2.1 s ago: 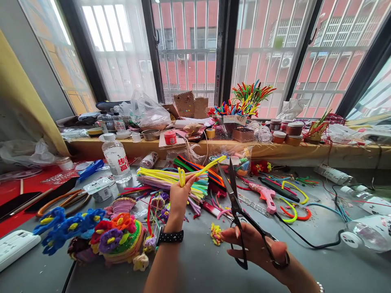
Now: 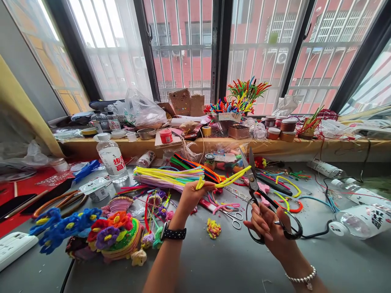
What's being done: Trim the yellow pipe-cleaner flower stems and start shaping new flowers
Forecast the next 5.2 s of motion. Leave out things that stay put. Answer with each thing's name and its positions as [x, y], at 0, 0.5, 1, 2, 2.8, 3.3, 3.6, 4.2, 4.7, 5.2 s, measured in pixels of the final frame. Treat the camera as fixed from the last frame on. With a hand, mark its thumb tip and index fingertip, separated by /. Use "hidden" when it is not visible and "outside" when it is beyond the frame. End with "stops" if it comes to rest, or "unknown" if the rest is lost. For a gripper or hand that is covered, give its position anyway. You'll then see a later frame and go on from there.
large black-handled scissors: [255, 189] [272, 195] [259, 210] [270, 224] stops
bunch of short yellow pipe cleaners: [209, 186] [195, 177] [190, 175] [203, 189] [205, 197] [201, 190] [191, 180] [189, 182] [195, 191] [196, 190]
short yellow pipe cleaner piece: hidden hidden hidden hidden [210, 194] [218, 188] [228, 197] [221, 199] [228, 209] [228, 209]
left hand: [212, 186]/[217, 183] [201, 179]/[203, 178] [196, 176]/[197, 175] [212, 198]/[212, 204] [214, 187]/[219, 193] [210, 185]/[210, 190] [193, 181]/[194, 190] [185, 180]/[185, 182] [205, 180]/[202, 192] [207, 182]/[211, 194]
right hand: [274, 205]/[258, 215] [261, 201]/[264, 212] [261, 221]/[267, 223] [222, 173]/[219, 177] [212, 180]/[212, 186] [221, 174]/[224, 184] [223, 180]/[226, 190] [224, 202]/[224, 206] [208, 183]/[202, 183] [218, 178]/[213, 180]

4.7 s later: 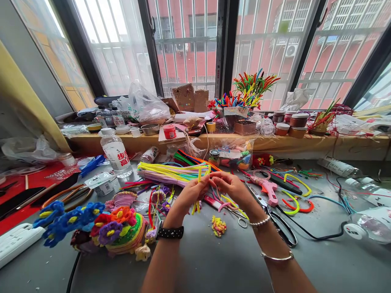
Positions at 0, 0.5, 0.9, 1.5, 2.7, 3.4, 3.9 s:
bunch of short yellow pipe cleaners: [199, 187] [200, 186] [186, 179] [195, 181] [204, 185] stops
short yellow pipe cleaner piece: [233, 205] [233, 205] [233, 205] [235, 208] [219, 184] [218, 186] [220, 184]
left hand: [210, 176]/[207, 189] [212, 178]/[216, 190] [194, 168]/[197, 176] [195, 187]/[194, 189] [222, 183]/[220, 185] [223, 185]/[223, 189] [215, 178]/[219, 186]
right hand: [213, 180]/[207, 179] [224, 174]/[218, 176] [231, 171]/[227, 174] [231, 200]/[229, 200] [226, 170]/[226, 170] [222, 173]/[219, 175] [224, 171]/[224, 174]

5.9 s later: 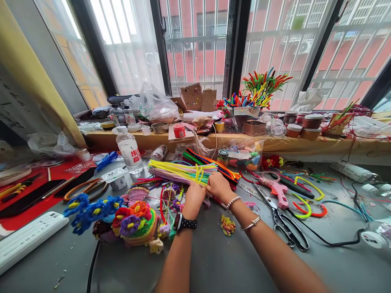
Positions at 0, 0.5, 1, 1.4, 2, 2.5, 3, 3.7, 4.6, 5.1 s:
bunch of short yellow pipe cleaners: [199, 175] [194, 173] [190, 171] [206, 168] [215, 176] [225, 185] [221, 187] [224, 186] [238, 184] [267, 197]
long yellow pipe cleaner: hidden [209, 173] [268, 145] [238, 149] [219, 186] [230, 177] [231, 170] [232, 172] [230, 175] [215, 171]
right hand: [208, 185]/[208, 185] [222, 175]/[223, 181] [299, 166]/[303, 171] [256, 169]/[255, 175] [234, 182]/[232, 187] [234, 183]/[233, 182] [250, 166]/[247, 174] [243, 176]/[242, 188] [236, 185]/[230, 195] [256, 177]/[256, 186]

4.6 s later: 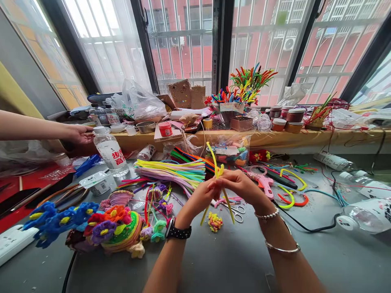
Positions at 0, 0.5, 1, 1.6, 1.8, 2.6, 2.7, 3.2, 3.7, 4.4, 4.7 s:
bunch of short yellow pipe cleaners: [221, 181] [251, 191] [237, 193] stops
long yellow pipe cleaner: [214, 173] [200, 169] [204, 162] [244, 167] [243, 172] [227, 170] [228, 173] [231, 176] [226, 176] [226, 175] [233, 162]
left hand: [222, 184]/[222, 195] [207, 175]/[212, 175] [208, 173]/[209, 167] [219, 187]/[222, 193] [218, 185]/[218, 189] [208, 175]/[207, 167] [210, 176]/[207, 164] [214, 180]/[214, 179] [205, 172]/[203, 175] [204, 174]/[202, 175] [201, 173]/[199, 173]
right hand: [217, 183]/[212, 192] [241, 173]/[242, 181] [236, 163]/[232, 166] [249, 156]/[240, 156] [254, 154]/[242, 156] [236, 173]/[230, 173] [236, 174]/[231, 175] [238, 176]/[235, 179] [230, 176]/[232, 183] [227, 184]/[235, 184] [237, 164]/[235, 168]

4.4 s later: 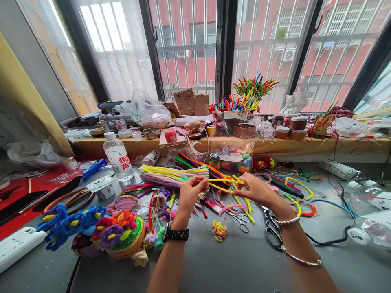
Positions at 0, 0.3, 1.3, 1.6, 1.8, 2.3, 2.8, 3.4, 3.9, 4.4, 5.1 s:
long yellow pipe cleaner: [231, 181] [238, 169] [243, 174] [241, 177] [239, 180] [239, 174] [240, 172] [240, 178] [232, 185] [228, 188] [230, 186]
left hand: [209, 181]/[207, 181] [206, 179]/[204, 179] [218, 185]/[216, 190] [219, 185]/[215, 190] [219, 185]/[216, 189] [215, 184]/[214, 184] [219, 188]/[218, 188] [228, 199]/[227, 202] [219, 189]/[222, 189] [230, 202]/[231, 208] [227, 201]/[227, 206]
right hand: [232, 191]/[240, 191] [242, 171]/[240, 175] [259, 160]/[254, 168] [257, 162]/[254, 171] [256, 161]/[254, 173] [255, 162]/[251, 165] [255, 165]/[256, 158] [247, 165]/[251, 152] [236, 170]/[235, 158] [234, 170]/[232, 166] [238, 168]/[237, 169]

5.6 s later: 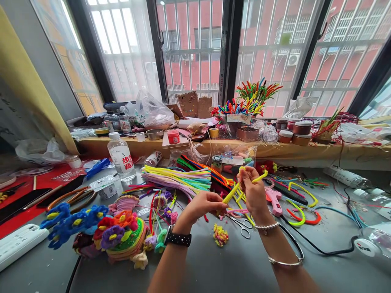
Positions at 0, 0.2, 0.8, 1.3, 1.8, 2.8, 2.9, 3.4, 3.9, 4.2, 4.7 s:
long yellow pipe cleaner: [233, 191] [234, 188] [239, 184] [238, 182] [233, 178] [228, 177] [228, 177] [229, 173] [229, 174] [222, 174] [219, 176]
left hand: [229, 206]/[225, 210] [228, 200]/[227, 206] [228, 198]/[227, 204] [224, 192]/[225, 192] [213, 182]/[211, 183] [207, 180]/[206, 179] [207, 180]/[206, 179] [207, 180]/[205, 179] [209, 181]/[209, 181] [207, 177]/[207, 177] [210, 178]/[213, 176]
right hand: [241, 170]/[242, 171] [244, 169]/[245, 169] [257, 167]/[256, 168] [257, 167]/[256, 168] [257, 167]/[255, 171] [251, 170]/[250, 171] [251, 170]/[250, 172] [257, 169]/[251, 167] [244, 171]/[239, 171] [236, 172]/[230, 171] [228, 175]/[224, 173]

